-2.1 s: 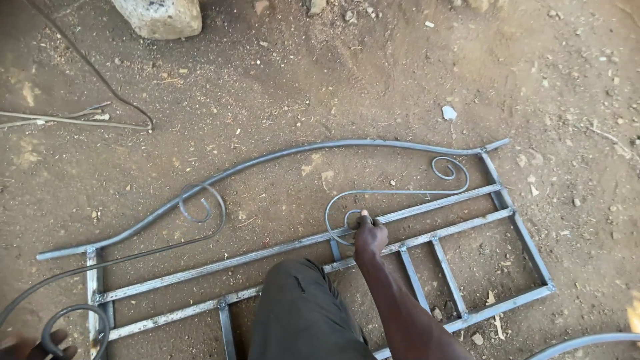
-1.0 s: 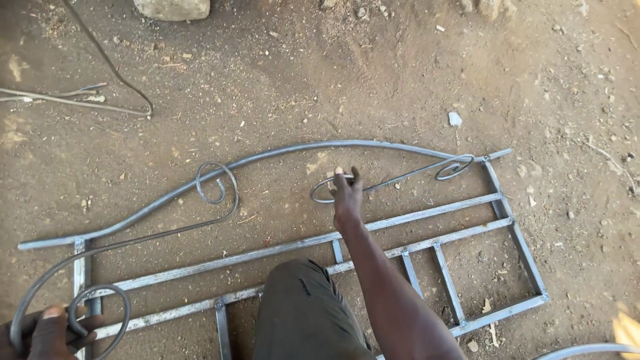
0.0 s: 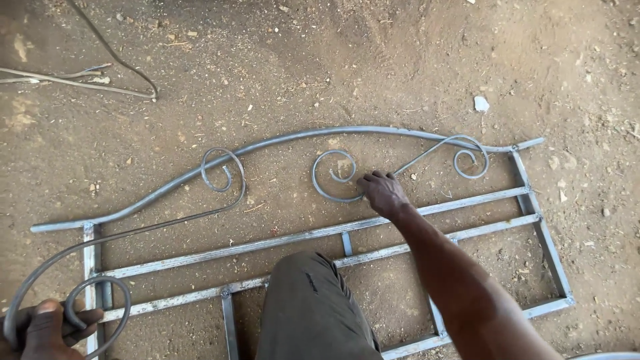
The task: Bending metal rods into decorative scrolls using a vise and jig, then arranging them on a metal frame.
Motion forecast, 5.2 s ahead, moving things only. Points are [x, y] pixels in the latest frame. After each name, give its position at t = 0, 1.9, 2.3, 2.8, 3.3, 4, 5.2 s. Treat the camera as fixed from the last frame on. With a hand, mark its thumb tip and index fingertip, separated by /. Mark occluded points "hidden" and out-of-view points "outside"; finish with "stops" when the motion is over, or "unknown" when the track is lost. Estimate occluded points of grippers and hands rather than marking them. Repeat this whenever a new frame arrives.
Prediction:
S-shaped metal scroll: [402, 169] [417, 192] [418, 189] [418, 189] [396, 180] [411, 178] [411, 178]
S-shaped metal scroll: [135, 231] hidden [130, 243] [131, 244] [163, 231] [315, 183] [234, 205]
right hand: [367, 190]/[360, 190] [381, 185]/[370, 182] [380, 178]/[375, 175] [381, 180]/[376, 176] [337, 196]/[337, 171] [386, 217]/[374, 204] [311, 215]/[309, 202]

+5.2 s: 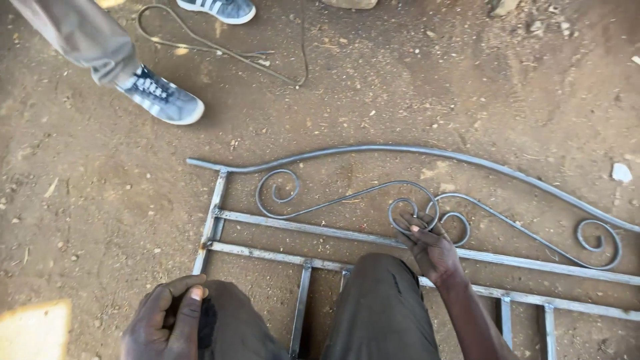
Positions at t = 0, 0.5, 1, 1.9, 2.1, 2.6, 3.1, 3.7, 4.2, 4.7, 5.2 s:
S-shaped metal scroll: [345, 198] [385, 224] [283, 213] [347, 205] [336, 206] [325, 202] stops
left hand: [198, 290]/[203, 279] [365, 240]/[356, 190] [322, 228]/[327, 232] [341, 270]/[347, 273] [329, 297]/[331, 300] [335, 298]/[333, 294] [329, 300]/[329, 296] [327, 294]/[328, 297] [330, 294]/[328, 292] [332, 296]/[330, 295] [334, 299]/[333, 294]
right hand: [413, 229]/[414, 216] [501, 298]/[484, 239] [433, 285]/[430, 211] [434, 210]/[425, 208] [429, 211]/[424, 211] [415, 209]/[407, 206] [418, 236]/[423, 221] [412, 227]/[415, 235] [429, 223]/[427, 230] [418, 232]/[428, 230] [436, 238]/[429, 234]

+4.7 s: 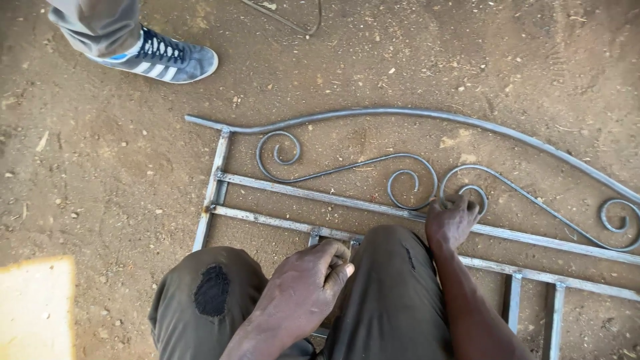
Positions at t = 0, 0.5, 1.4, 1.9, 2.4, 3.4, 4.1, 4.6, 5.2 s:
S-shaped metal scroll: [345, 167] [345, 167] [337, 172] [339, 173] [340, 173] [353, 171] [360, 167] stops
right hand: [435, 202]/[445, 200] [451, 209]/[444, 204] [426, 203]/[441, 221] [429, 205]/[433, 217] [428, 204]/[430, 211] [427, 205]/[427, 206] [429, 202]/[426, 206] [428, 203]/[424, 209] [430, 204]/[426, 212]

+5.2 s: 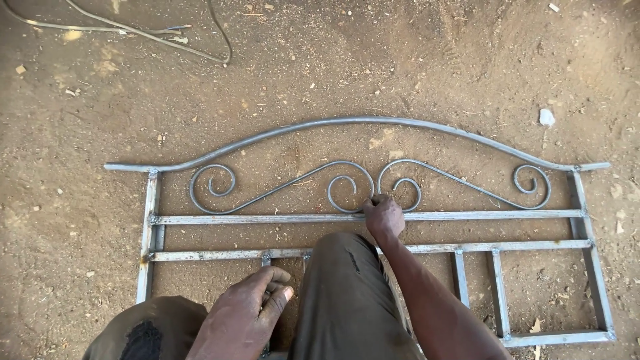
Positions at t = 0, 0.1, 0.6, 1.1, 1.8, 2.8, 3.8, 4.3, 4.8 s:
S-shaped metal scroll: [281, 186] [282, 186] [282, 186] [281, 186] [283, 186] [279, 170] [247, 188] [254, 195] [266, 203]
left hand: [289, 289]/[287, 287] [289, 289]/[287, 288] [289, 290]/[289, 287] [290, 290]/[289, 285] [292, 290]/[291, 286] [288, 275]/[285, 276] [80, 256]/[99, 238] [83, 247]/[105, 249] [89, 236]/[110, 242]
right hand: [369, 203]/[367, 211] [368, 203]/[367, 212] [368, 203]/[367, 211] [368, 205]/[368, 208] [368, 205]/[367, 213] [377, 171]/[371, 170] [465, 202]/[414, 253] [493, 229]/[443, 305] [524, 282]/outside

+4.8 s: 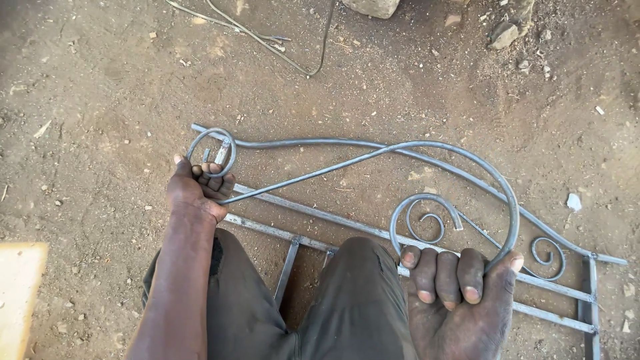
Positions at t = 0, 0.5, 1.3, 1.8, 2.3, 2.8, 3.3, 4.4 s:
S-shaped metal scroll: [335, 166] [322, 165] [321, 196] stops
left hand: [178, 161]/[197, 168] [186, 143]/[210, 145] [249, 189]/[243, 194] [246, 185]/[241, 190] [245, 190]/[240, 192] [247, 185]/[244, 190] [250, 188]/[246, 191] [245, 191]/[242, 194]
right hand: [517, 254]/[470, 301] [459, 219]/[436, 218] [394, 232]/[406, 221] [394, 231]/[403, 228] [393, 234]/[403, 228] [393, 235]/[406, 233] [394, 236]/[407, 234] [406, 233]/[417, 234]

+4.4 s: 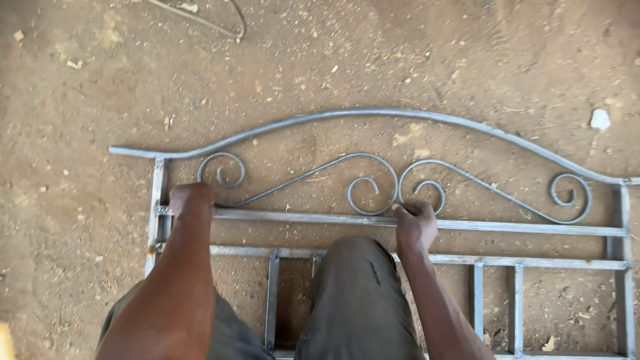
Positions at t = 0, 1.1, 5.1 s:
S-shaped metal scroll: [298, 178] [290, 193] hidden
left hand: [205, 200]/[204, 203] [139, 319]/[143, 303] unknown
right hand: [396, 207]/[409, 205] [396, 211]/[425, 180] unknown

